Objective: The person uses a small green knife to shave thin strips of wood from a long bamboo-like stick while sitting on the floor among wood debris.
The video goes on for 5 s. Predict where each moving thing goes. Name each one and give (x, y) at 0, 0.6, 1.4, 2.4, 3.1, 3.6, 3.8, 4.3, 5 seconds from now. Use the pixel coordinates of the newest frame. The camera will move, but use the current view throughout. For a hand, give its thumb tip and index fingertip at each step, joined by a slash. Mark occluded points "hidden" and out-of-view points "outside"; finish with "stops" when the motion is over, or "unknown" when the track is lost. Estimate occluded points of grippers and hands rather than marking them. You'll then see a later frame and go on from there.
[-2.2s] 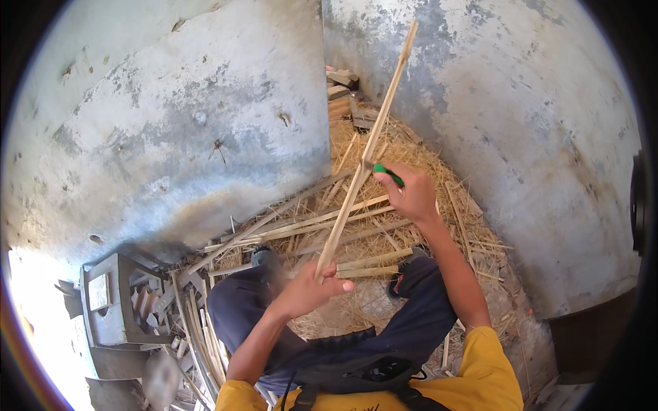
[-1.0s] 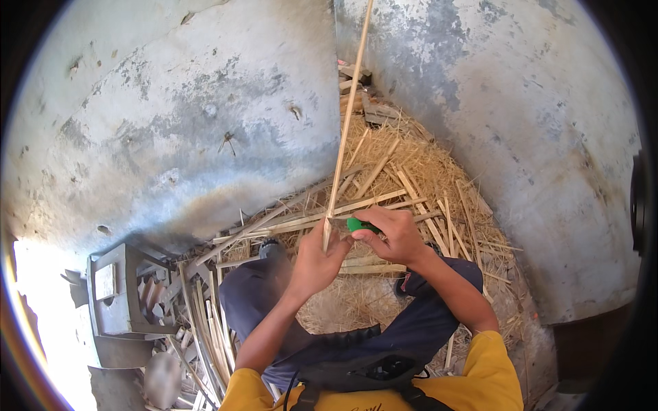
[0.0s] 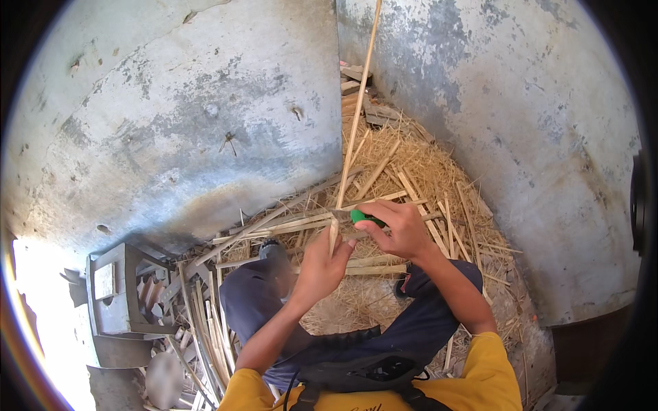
long bamboo stick: (356, 123) (365, 125) (387, 139) (386, 118) (392, 123) (412, 163) (412, 168) (391, 111) (356, 118)
small green utility knife: (361, 217) (358, 219) (437, 154) (376, 212) (392, 183) (442, 129) (434, 142) (407, 183) (361, 228)
left hand: (353, 241)/(336, 247) (357, 246)/(340, 251) (363, 262)/(345, 265) (360, 245)/(348, 240) (354, 264)/(343, 265) (352, 315)/(340, 315) (345, 317)/(331, 319) (352, 239)/(338, 238) (351, 239)/(339, 236)
right hand: (357, 227)/(358, 209) (356, 229)/(358, 210) (436, 159)/(432, 161) (369, 221)/(374, 202) (383, 193)/(388, 180) (440, 127)/(435, 128) (459, 129)/(450, 131) (383, 184)/(378, 166) (358, 235)/(359, 223)

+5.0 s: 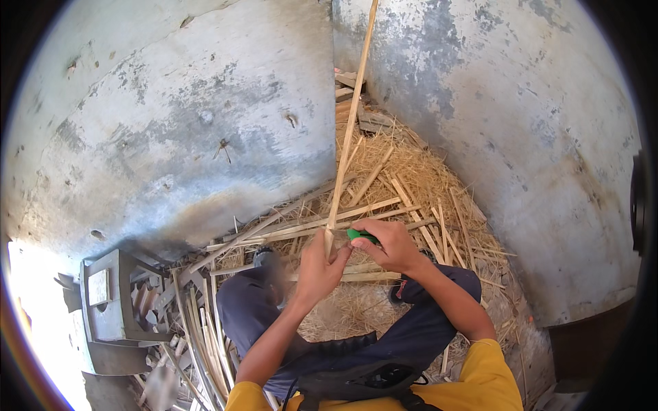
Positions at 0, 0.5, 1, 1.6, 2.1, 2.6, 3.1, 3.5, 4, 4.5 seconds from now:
long bamboo stick: (351, 125) (357, 125) (347, 117) (356, 126) (361, 128) (344, 125) (359, 131) (368, 134) (383, 162) (386, 203)
small green utility knife: (357, 235) (350, 235) (353, 219) (351, 232) (351, 233) (353, 221) (354, 224) (379, 186) (401, 157) (425, 150)
left hand: (347, 246)/(335, 243) (344, 248)/(337, 246) (341, 245)/(332, 248) (351, 256)/(336, 259) (352, 258)/(338, 262) (347, 254)/(336, 258) (352, 259)/(338, 262) (355, 264)/(339, 269) (351, 293)/(341, 292) (339, 331)/(324, 333)
right hand: (354, 242)/(354, 229) (347, 245)/(348, 228) (349, 228)/(354, 211) (349, 240)/(349, 225) (350, 242)/(351, 224) (350, 229)/(353, 214) (350, 233)/(354, 216) (372, 195)/(377, 184) (397, 158)/(398, 149) (418, 145)/(422, 140)

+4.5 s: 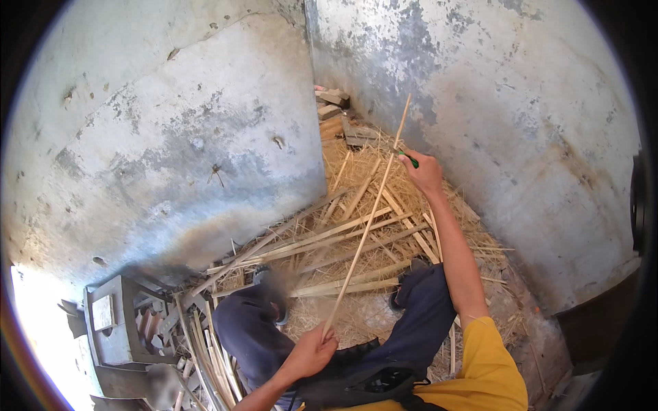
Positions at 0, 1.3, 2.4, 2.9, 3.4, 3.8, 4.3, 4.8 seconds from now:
long bamboo stick: (373, 213) (376, 201) (332, 141) (331, 140) (317, 145) (383, 147) (317, 148) (346, 148)
small green utility knife: (408, 158) (413, 149) (339, 244) (340, 244) (336, 239) (413, 159) (349, 233) (359, 217)
left hand: (339, 338)/(325, 341) (334, 304)/(322, 304) (341, 254)/(321, 252) (340, 255)/(322, 250) (346, 258)/(326, 255) (368, 271)/(347, 266) (348, 261)/(327, 263) (358, 269)/(336, 271)
right hand: (401, 154)/(404, 149) (413, 144)/(402, 148) (338, 253)/(338, 237) (340, 252)/(339, 236) (334, 247)/(335, 231) (412, 163)/(405, 164) (345, 243)/(348, 228) (352, 228)/(355, 213)

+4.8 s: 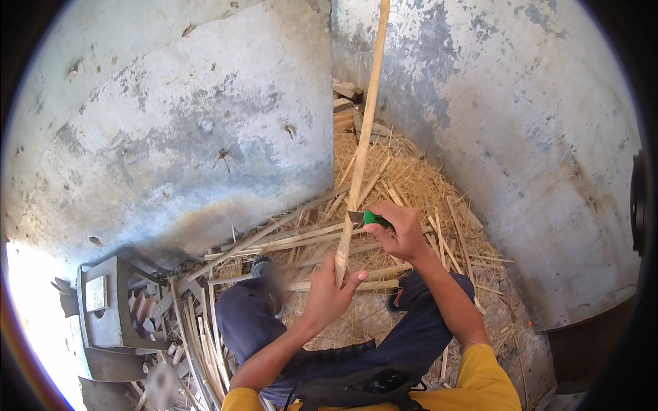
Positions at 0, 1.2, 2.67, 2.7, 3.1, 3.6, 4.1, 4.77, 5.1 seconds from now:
long bamboo stick: (364, 144) (375, 149) (367, 161) (364, 159) (400, 162) (380, 155) (385, 151) (386, 158) (381, 164)
small green utility knife: (372, 218) (388, 189) (445, 184) (447, 181) (429, 166) (369, 221) (433, 170) (473, 185) (486, 193)
left hand: (365, 271)/(342, 271) (364, 290)/(341, 287) (315, 311)/(298, 310) (314, 309)/(298, 308) (317, 311)/(302, 303) (340, 268)/(331, 253) (337, 256)/(336, 266) (327, 259)/(328, 269) (329, 258)/(327, 261)
right hand: (364, 228)/(368, 213) (380, 195)/(382, 183) (438, 181)/(443, 175) (440, 178)/(445, 172) (402, 163)/(397, 155) (341, 221)/(341, 212) (396, 171)/(399, 152) (487, 169)/(479, 170) (494, 200)/(481, 201)

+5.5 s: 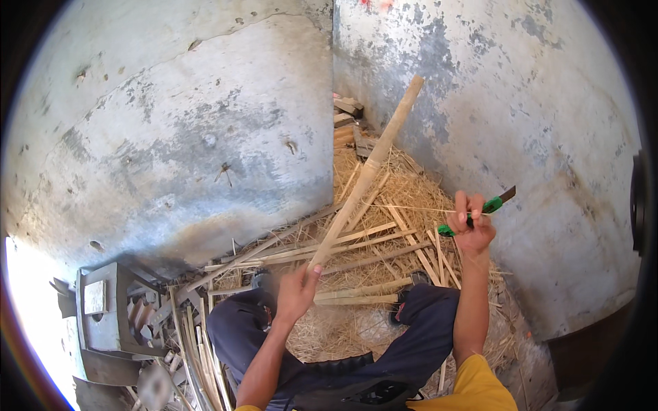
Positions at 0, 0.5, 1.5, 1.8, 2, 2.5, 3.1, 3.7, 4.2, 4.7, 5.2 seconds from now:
long bamboo stick: (364, 182) (387, 184) (368, 172) (371, 171) (370, 170) (373, 171) (375, 171) (371, 175) (385, 182) (362, 173) (366, 178)
small green utility knife: (479, 212) (431, 211) (389, 232) (375, 234) (374, 237) (371, 232) (378, 224) (374, 221) (383, 231) (395, 223) (383, 225)
left hand: (320, 268)/(316, 270) (332, 280)/(329, 284) (335, 273)/(333, 271) (334, 275)/(332, 280) (333, 275)/(332, 279) (337, 277)/(333, 281) (339, 277)/(337, 283) (339, 272)/(332, 284) (345, 283)/(331, 283) (324, 269)/(319, 277) (331, 272)/(321, 277)
right hand: (482, 219)/(472, 212) (404, 210)/(398, 195) (373, 236)/(371, 227) (371, 243)/(375, 226) (371, 246)/(373, 229) (367, 242)/(371, 221) (371, 233)/(377, 211) (370, 231)/(372, 215) (378, 238)/(371, 231) (385, 229)/(389, 224) (379, 231)/(375, 219)

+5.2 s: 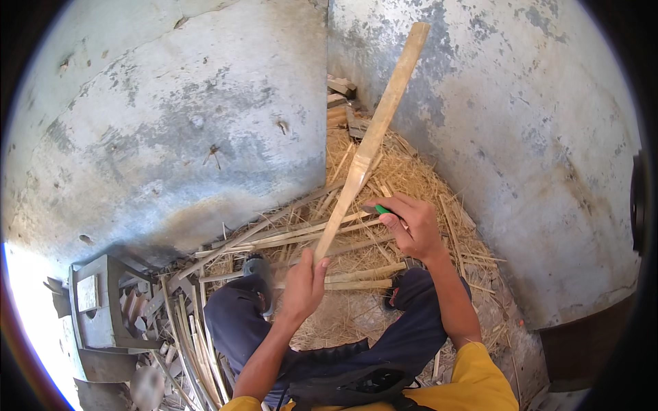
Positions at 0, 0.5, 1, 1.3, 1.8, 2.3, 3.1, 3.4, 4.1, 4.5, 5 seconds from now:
long bamboo stick: (363, 159) (366, 162) (362, 167) (306, 129) (330, 141) (361, 151) (372, 154) (377, 156) (374, 154) (364, 150) (371, 153)
small green utility knife: (381, 210) (382, 208) (381, 206) (388, 201) (400, 192) (386, 204) (378, 212) (380, 214) (392, 203) (404, 193) (371, 214)
left hand: (326, 259)/(315, 264) (328, 262)/(316, 265) (325, 260)/(316, 266) (302, 251)/(301, 258) (307, 248)/(306, 257) (321, 257)/(317, 266) (324, 255)/(325, 270) (327, 258)/(330, 263) (325, 256)/(324, 273) (316, 255)/(317, 278) (318, 258)/(318, 282)
right hand: (378, 217)/(373, 203) (380, 216)/(375, 198) (380, 215)/(395, 205) (414, 211)/(426, 211) (395, 170)/(377, 179) (356, 214)/(353, 212) (358, 216)/(359, 215) (364, 214)/(365, 207) (365, 210)/(367, 207) (388, 202)/(391, 186) (365, 227)/(369, 205)

